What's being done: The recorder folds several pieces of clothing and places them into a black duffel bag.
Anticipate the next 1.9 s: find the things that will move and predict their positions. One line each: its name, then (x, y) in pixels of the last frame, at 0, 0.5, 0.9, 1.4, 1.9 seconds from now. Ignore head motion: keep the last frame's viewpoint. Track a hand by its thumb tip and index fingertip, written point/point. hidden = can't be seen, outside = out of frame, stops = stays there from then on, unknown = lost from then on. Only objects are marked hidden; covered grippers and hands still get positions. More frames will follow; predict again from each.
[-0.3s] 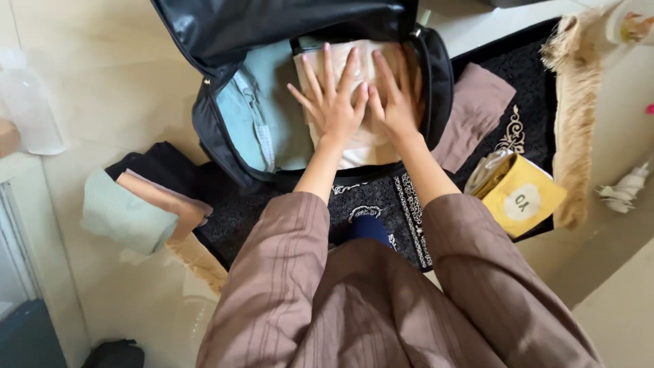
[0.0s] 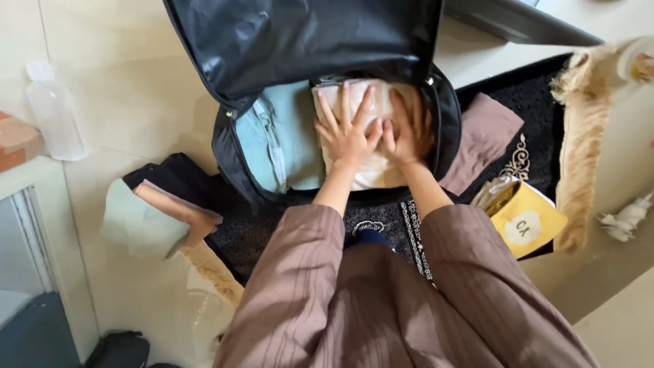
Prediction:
folded cream garment: (371, 134) (358, 167) (354, 169) (365, 148) (364, 166)
left hand: (380, 119)/(373, 89) (367, 154)/(358, 128) (364, 159)/(355, 134) (376, 140)/(371, 108) (369, 146)/(358, 119)
right hand: (384, 120)/(390, 92) (373, 153)/(379, 129) (368, 159)/(375, 134) (381, 137)/(392, 111) (385, 140)/(405, 121)

